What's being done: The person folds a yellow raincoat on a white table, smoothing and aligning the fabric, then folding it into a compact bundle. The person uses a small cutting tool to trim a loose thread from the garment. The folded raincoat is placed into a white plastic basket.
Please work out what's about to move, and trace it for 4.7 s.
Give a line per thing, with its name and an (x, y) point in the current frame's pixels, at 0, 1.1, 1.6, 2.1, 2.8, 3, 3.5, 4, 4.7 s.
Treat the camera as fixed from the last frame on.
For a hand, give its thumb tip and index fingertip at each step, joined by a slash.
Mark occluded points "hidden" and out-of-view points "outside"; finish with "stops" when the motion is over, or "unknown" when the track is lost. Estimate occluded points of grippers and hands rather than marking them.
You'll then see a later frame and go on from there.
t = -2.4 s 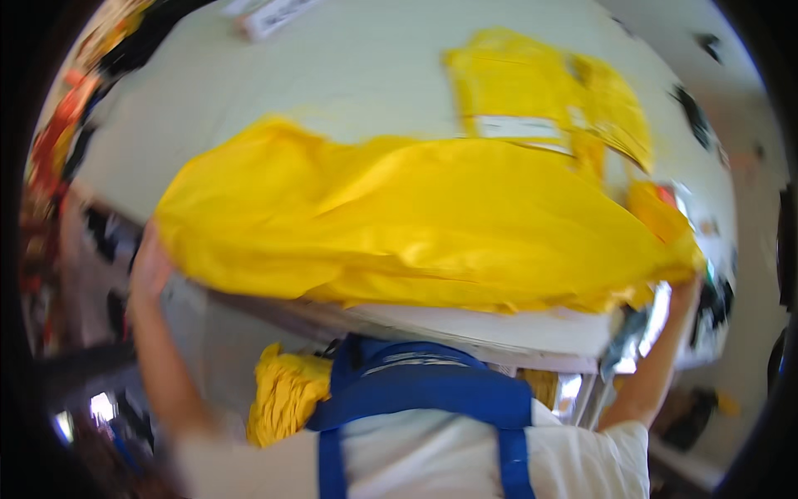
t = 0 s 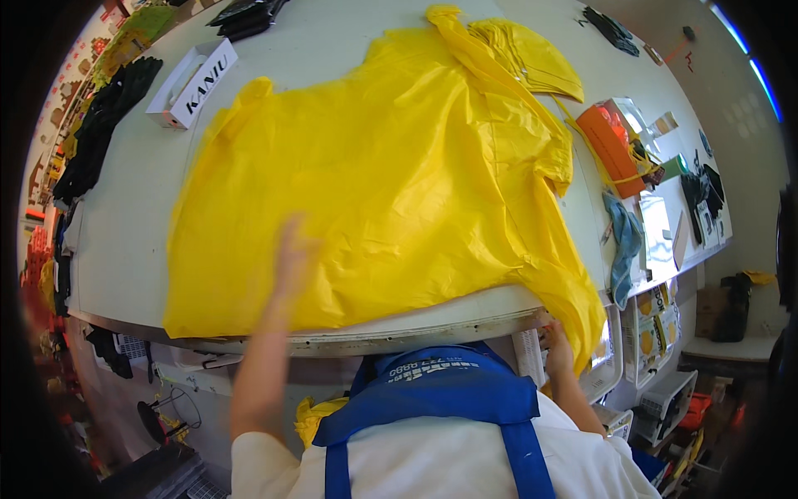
yellow raincoat: (387, 200) (366, 202) (352, 189) (334, 220) (348, 210) (345, 221) (369, 226) (470, 213) (448, 210)
small thread snips: hidden hidden hidden hidden hidden hidden (606, 239) (606, 239) (605, 221)
left hand: (310, 261)/(298, 235) (263, 148)/(242, 143) (162, 182)/(169, 181) (92, 219)/(89, 209) (353, 262)/(339, 257) (325, 219)/(325, 213) (423, 253)/(447, 241) (472, 253)/(461, 230) (496, 247)/(483, 232)
right hand: (555, 322)/(549, 318) (514, 110)/(524, 98) (569, 85)/(565, 88) (628, 95)/(621, 94) (424, 251)/(419, 253) (409, 219)/(393, 222) (496, 228)/(475, 219) (606, 236)/(612, 235) (613, 223)/(610, 216)

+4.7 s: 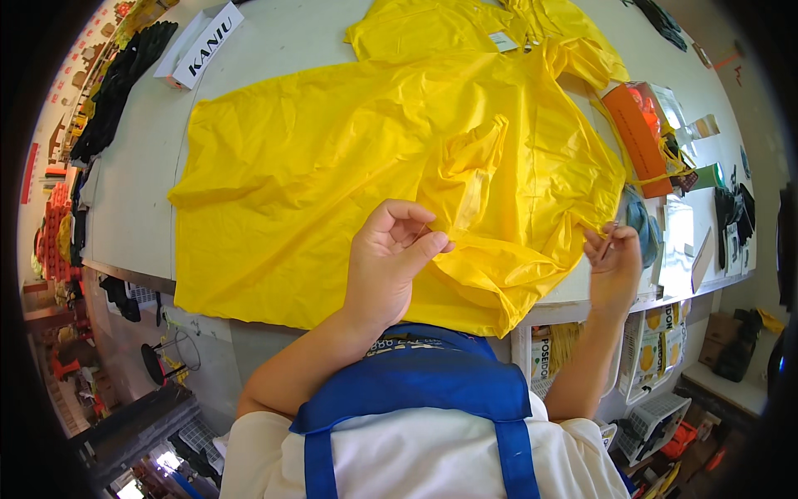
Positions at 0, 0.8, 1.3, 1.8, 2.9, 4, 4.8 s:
yellow raincoat: (387, 187) (338, 201) (344, 202) (345, 198) (337, 203) (329, 206) (378, 200)
small thread snips: (610, 232) (483, 243) (468, 254) (484, 249) (630, 255) (582, 288) hidden
left hand: (441, 239)/(427, 219) (420, 251)/(403, 223) (426, 258)/(412, 225) (419, 249)/(413, 237) (457, 320)/(452, 314) (363, 279)/(378, 255) (266, 263)/(267, 257)
right hand: (620, 236)/(619, 227) (485, 256)/(485, 223) (460, 265)/(471, 239) (476, 264)/(491, 242) (621, 252)/(627, 254) (415, 242)/(426, 236) (587, 242)/(587, 223)

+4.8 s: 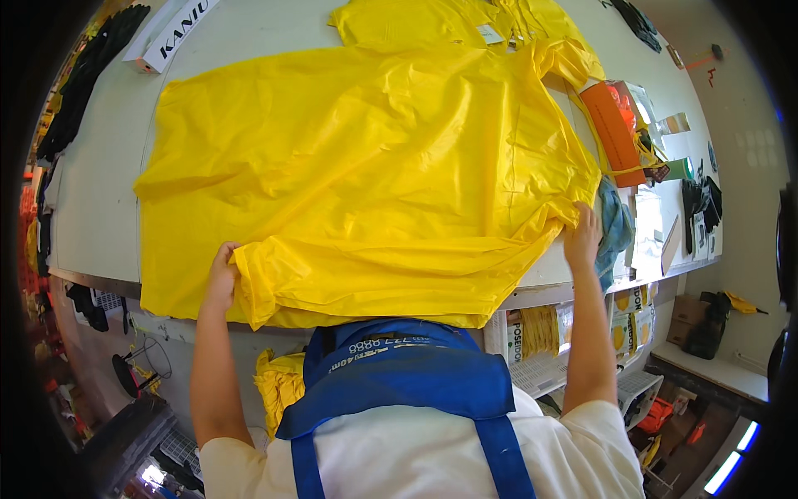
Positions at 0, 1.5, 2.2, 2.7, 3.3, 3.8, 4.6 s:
yellow raincoat: (368, 187) (284, 142) (296, 138) (324, 176) (333, 188) (318, 194) (319, 178)
left hand: (244, 259)/(244, 252) (163, 119)/(158, 123) (220, 148)/(218, 129) (271, 244)/(263, 240) (257, 289)/(259, 285) (186, 295)/(189, 296) (167, 185)/(154, 180)
right hand: (568, 228)/(568, 211) (521, 200)/(529, 189) (506, 147)/(515, 133) (444, 270)/(453, 238) (494, 243)/(513, 222) (497, 319)/(493, 294) (527, 170)/(536, 160)

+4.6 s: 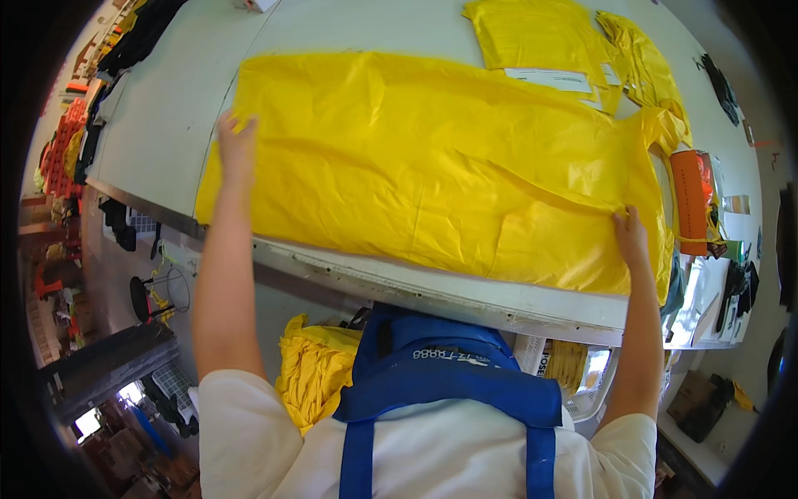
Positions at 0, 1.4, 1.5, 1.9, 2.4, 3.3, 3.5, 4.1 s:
yellow raincoat: (436, 168) (550, 182) (550, 187) (534, 195) (552, 205) (466, 169) (461, 175) (549, 217)
left hand: (261, 126)/(245, 117) (599, 201)/(611, 182) (591, 204)/(601, 187) (590, 210)/(588, 200) (587, 138)/(571, 138) (441, 144)/(441, 140) (469, 187)/(469, 163) (527, 238)/(528, 233)
right hand: (618, 218)/(625, 210) (689, 126)/(685, 118) (627, 129)/(618, 116) (640, 239)/(646, 220) (660, 245)/(662, 231) (484, 209)/(498, 168) (505, 210)/(505, 177) (664, 292)/(667, 288)

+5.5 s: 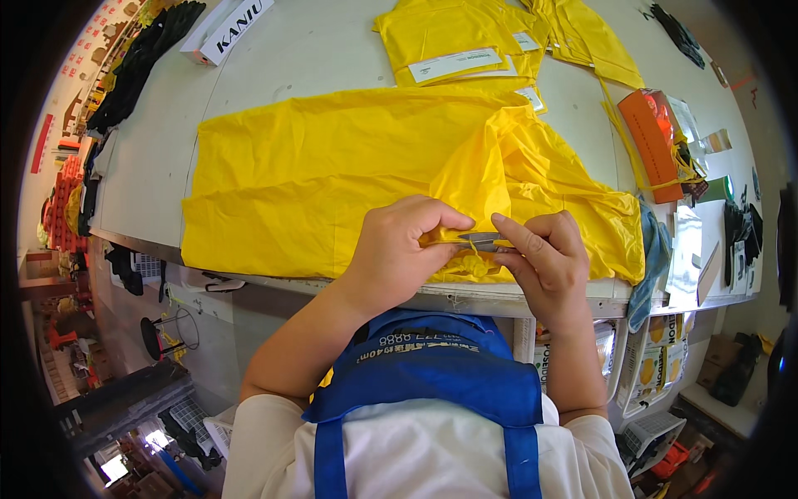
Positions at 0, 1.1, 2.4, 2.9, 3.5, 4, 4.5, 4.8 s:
small thread snips: (493, 242) (490, 252) (598, 160) stops
left hand: (450, 248)/(462, 224) (462, 194)/(459, 179) (464, 240)/(448, 193) (446, 202)/(432, 174) (301, 150)/(304, 147) (295, 142)/(295, 143) (306, 128)/(307, 133) (325, 121)/(323, 118)
right hand: (498, 260)/(499, 221) (480, 265)/(501, 242) (508, 198)/(529, 208) (495, 186)/(512, 195) (539, 154)/(548, 140) (535, 110)/(538, 112) stops

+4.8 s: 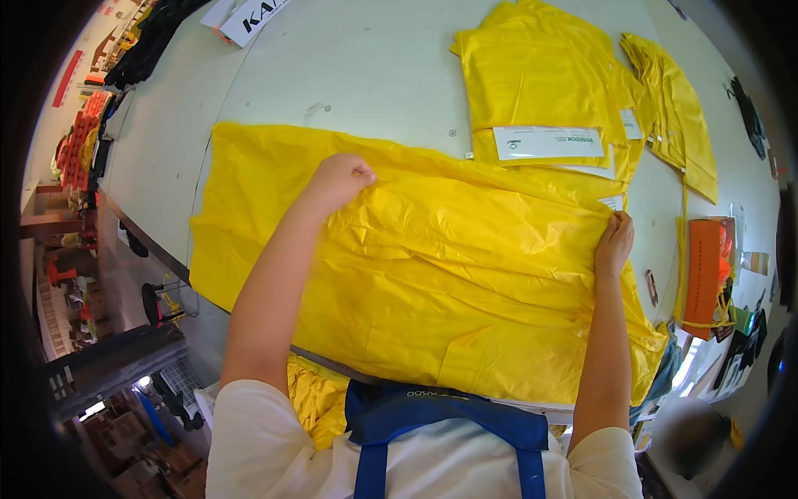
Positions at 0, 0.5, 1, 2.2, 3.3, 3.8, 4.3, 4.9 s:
yellow raincoat: (430, 268) (431, 266) (420, 263) (386, 318) (419, 312) (366, 290) (359, 280) (393, 298)
left hand: (371, 177)/(368, 168) (360, 162)/(356, 159) (337, 238)/(345, 229) (278, 311)/(278, 312) (360, 326)/(343, 286) (216, 234)/(194, 223) (215, 202)/(209, 201) (238, 284)/(220, 265)
right hand: (614, 217)/(617, 213) (615, 219)/(617, 215) (618, 221)/(620, 216) (606, 395)/(609, 395) (646, 331)/(659, 307) (536, 324)/(556, 300) (527, 319)/(555, 302) (542, 288)/(545, 280)

